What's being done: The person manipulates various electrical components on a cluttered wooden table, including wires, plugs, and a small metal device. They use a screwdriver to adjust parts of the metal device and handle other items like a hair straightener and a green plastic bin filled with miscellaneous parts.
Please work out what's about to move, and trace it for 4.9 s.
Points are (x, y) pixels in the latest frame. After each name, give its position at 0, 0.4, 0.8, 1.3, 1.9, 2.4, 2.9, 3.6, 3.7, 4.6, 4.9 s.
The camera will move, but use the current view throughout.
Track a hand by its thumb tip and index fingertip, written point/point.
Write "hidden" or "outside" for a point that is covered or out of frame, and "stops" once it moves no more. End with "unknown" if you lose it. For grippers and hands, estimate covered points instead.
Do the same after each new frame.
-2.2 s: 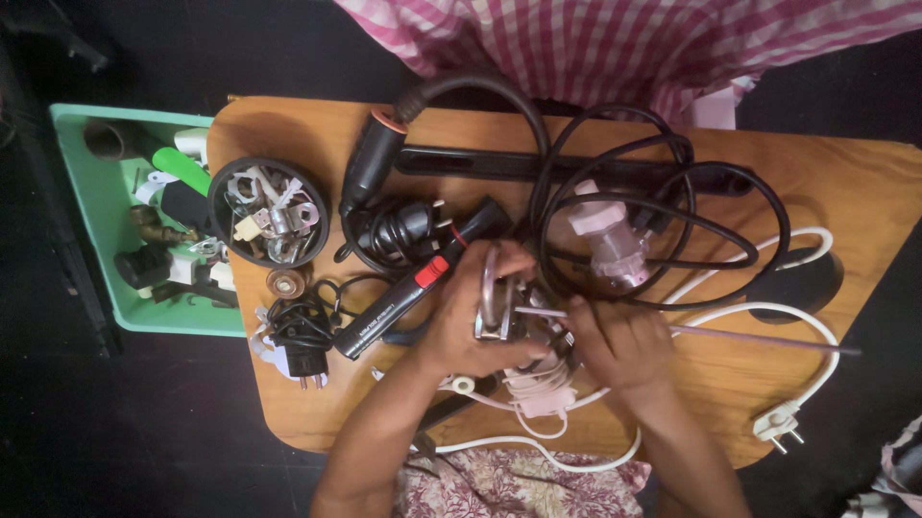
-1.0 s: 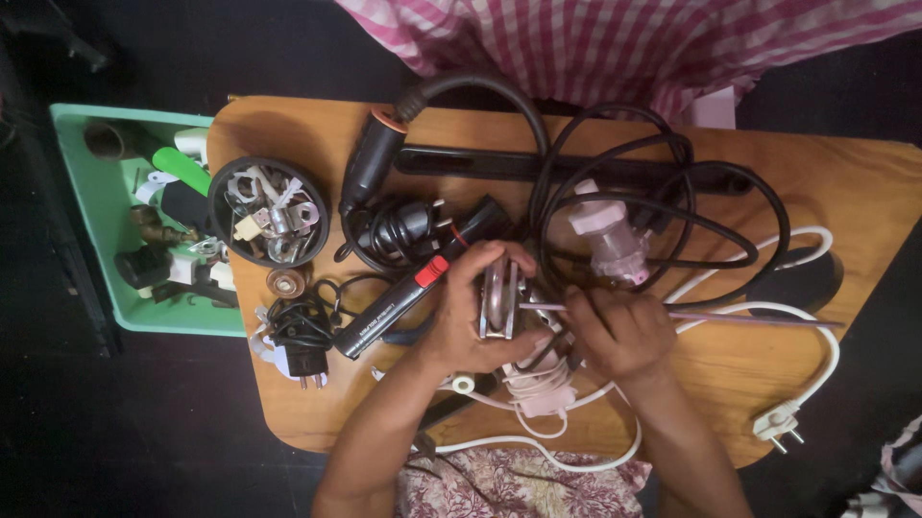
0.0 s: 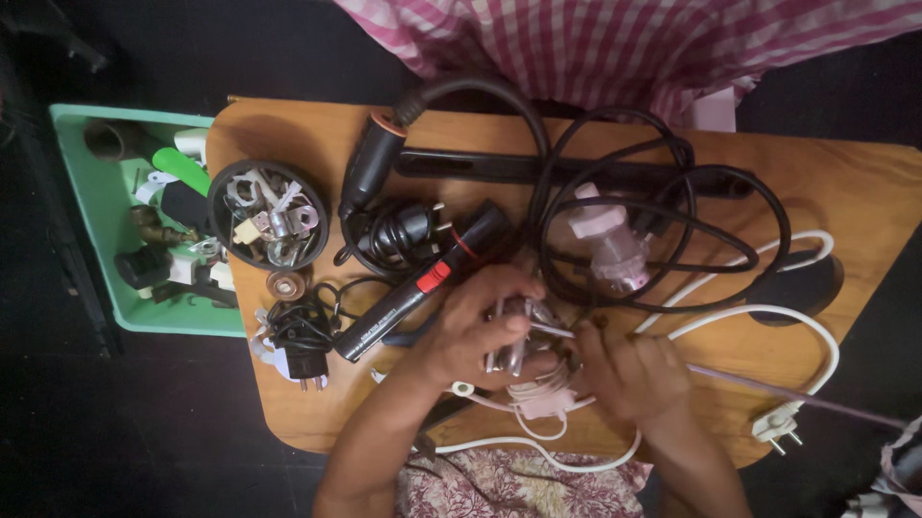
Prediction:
silver metal padlock: (507, 338) (534, 352) (500, 333) (487, 308) (487, 308) (492, 337) (490, 322) (513, 347) (511, 347) (546, 356) (491, 335)
long thin metal rod: (716, 374) (689, 383) (687, 376) (686, 368) (713, 426) (681, 430) (682, 414) (685, 388) (683, 375) (690, 382) (708, 412)
left hand: (553, 362)/(520, 321) (567, 367)/(551, 353) (538, 367)/(505, 294) (509, 367)/(486, 247) (455, 347)/(499, 240) (515, 374)/(522, 297) (515, 363)/(512, 278) (544, 362)/(535, 317) (545, 365)/(533, 313) (574, 391)/(587, 376) (533, 366)/(515, 303)
right hand: (576, 338)/(588, 317) (578, 368)/(577, 345) (568, 356)/(578, 331) (592, 344)/(591, 308) (590, 386)/(580, 359) (573, 366)/(570, 343) (572, 356)/(573, 333) (573, 353)/(589, 354) (580, 354)/(583, 330) (577, 372)/(584, 357) (581, 358)/(575, 330)

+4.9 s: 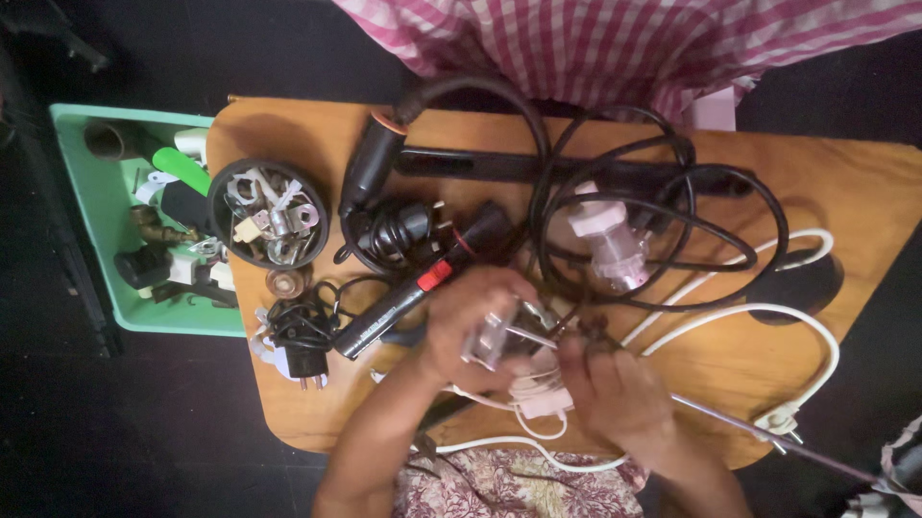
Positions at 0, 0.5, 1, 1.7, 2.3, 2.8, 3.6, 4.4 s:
silver metal padlock: (491, 334) (538, 339) (481, 325) (482, 329) (492, 322) (484, 315) (483, 330) (480, 324)
long thin metal rod: (709, 411) (720, 427) (688, 399) (686, 393) (694, 364) (677, 366) (678, 376) (685, 375)
left hand: (533, 365)/(515, 301) (564, 370)/(578, 354) (507, 374)/(501, 282) (488, 383)/(502, 288) (512, 363)/(519, 276) (497, 368)/(501, 265) (518, 371)/(495, 297) (477, 382)/(493, 280)
right hand: (582, 357)/(575, 329) (583, 363)/(589, 350) (579, 363)/(584, 333) (578, 355)/(585, 333) (583, 365)/(584, 359) (562, 347)/(566, 323) (560, 348)/(563, 325) (583, 359)/(591, 341)

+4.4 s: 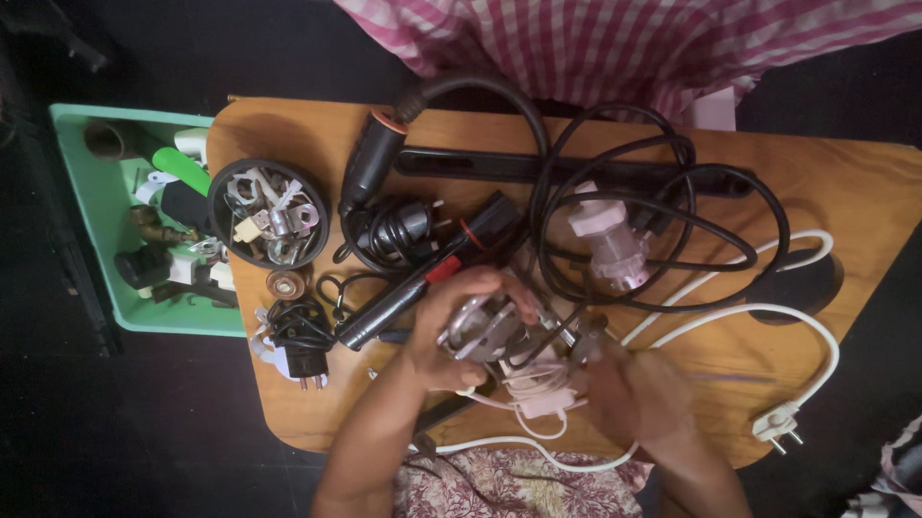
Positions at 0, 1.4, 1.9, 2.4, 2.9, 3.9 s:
silver metal padlock: (481, 325) (511, 345) (506, 338) (499, 328) (504, 328) (504, 319)
long thin metal rod: (686, 376) (688, 393) (692, 400) (717, 405) (689, 389) (699, 349)
left hand: (478, 383)/(494, 281) (537, 372)/(545, 318) (528, 353)/(529, 298) (529, 352)/(530, 283) stops
right hand: (584, 360)/(591, 342) (569, 368)/(569, 346) (564, 348)/(570, 325) (563, 350)/(574, 339) (570, 355)/(568, 330) (566, 328)/(568, 313)

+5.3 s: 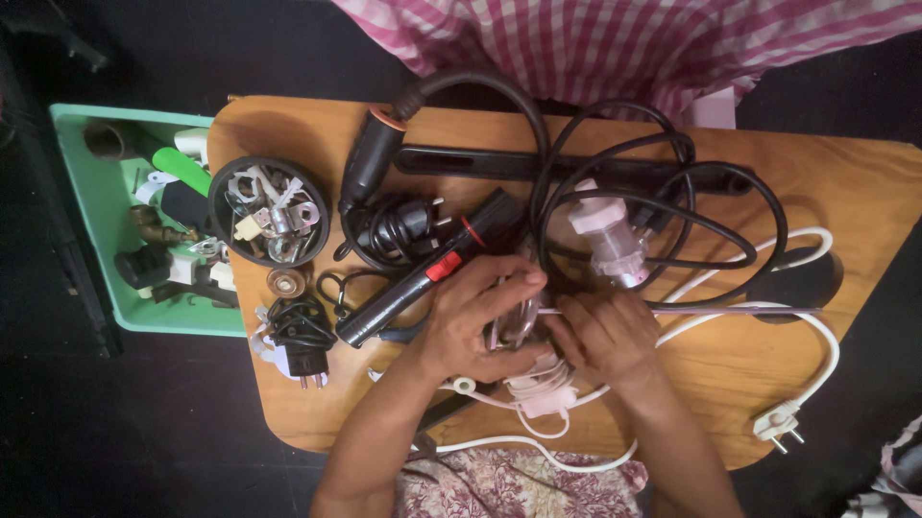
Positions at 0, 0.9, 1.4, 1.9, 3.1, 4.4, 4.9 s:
silver metal padlock: (514, 317) (514, 315) (514, 315) (514, 316) (501, 335) (500, 316) (499, 326)
long thin metal rod: (677, 309) (677, 306) (677, 307) (677, 307) (722, 410) (702, 393) (695, 399)
left hand: (543, 345)/(537, 276) (543, 347)/(535, 273) (545, 347)/(535, 273) (544, 348)/(533, 273) (534, 362)/(530, 295) (538, 348)/(503, 276) (533, 344)/(530, 289)
right hand: (548, 310)/(564, 298) (551, 309)/(562, 294) (550, 307)/(562, 294) (550, 309)/(562, 296) (574, 347)/(584, 340) (571, 346)/(583, 334) (572, 352)/(574, 330)

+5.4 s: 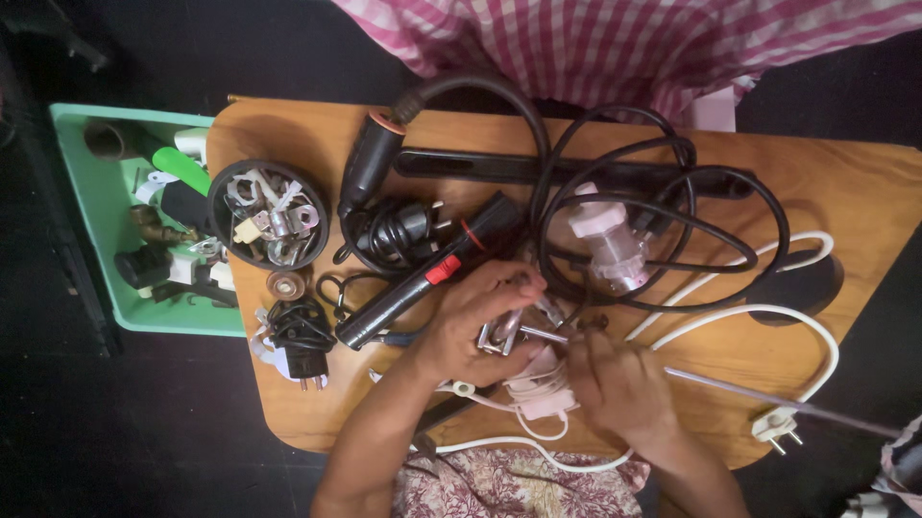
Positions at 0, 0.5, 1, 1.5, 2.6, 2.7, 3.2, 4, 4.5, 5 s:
long thin metal rod: (713, 383) (691, 383) (692, 347) (674, 305) (676, 307) (679, 310) (699, 347) (689, 372) (692, 384) (709, 373)
left hand: (534, 347)/(531, 291) (536, 346)/(536, 295) (535, 341)/(530, 286) (543, 332)/(534, 282) (545, 329)/(536, 275) (545, 329)/(538, 275) (540, 333)/(538, 294) (535, 344)/(533, 293) (535, 350)/(531, 301) (539, 354)/(540, 304)
right hand: (578, 355)/(578, 334) (573, 353)/(576, 328) (573, 333)/(575, 311) (572, 305)/(569, 291) (567, 307)/(574, 295) (569, 311)/(574, 297) (562, 320)/(575, 306) (561, 332)/(582, 318) (566, 341)/(579, 323) (573, 348)/(582, 329)

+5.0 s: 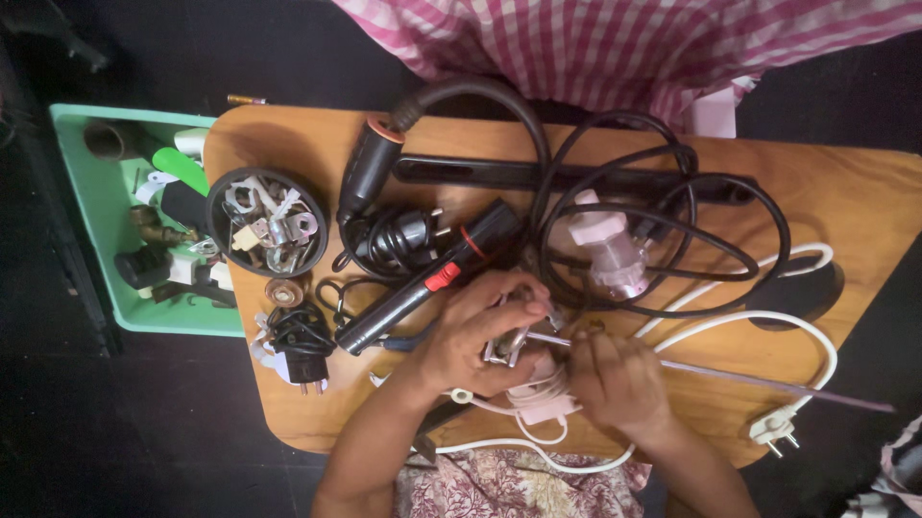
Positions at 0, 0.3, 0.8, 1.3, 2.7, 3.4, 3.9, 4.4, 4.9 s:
silver metal padlock: (507, 337) (506, 334) (502, 330) (504, 332) (510, 320) (499, 323) (506, 310) (513, 305) (517, 300)
long thin metal rod: (709, 373) (683, 381) (700, 379) (681, 375) (693, 369) (680, 347) (682, 359) (680, 337) (677, 321)
left hand: (539, 354)/(540, 305) (535, 348)/(534, 304) (537, 353)/(530, 298) (538, 358)/(535, 293) (543, 352)/(537, 296) (543, 350)/(520, 288) (547, 347)/(514, 282) (548, 347)/(532, 261) (552, 342)/(538, 255)
right hand: (573, 348)/(581, 329) (560, 348)/(574, 326) (564, 343)/(585, 326) (555, 346)/(582, 342) (583, 354)/(580, 329) (568, 331)/(574, 309) (564, 324)/(573, 311) (582, 325)/(570, 298) (578, 314)/(571, 296)

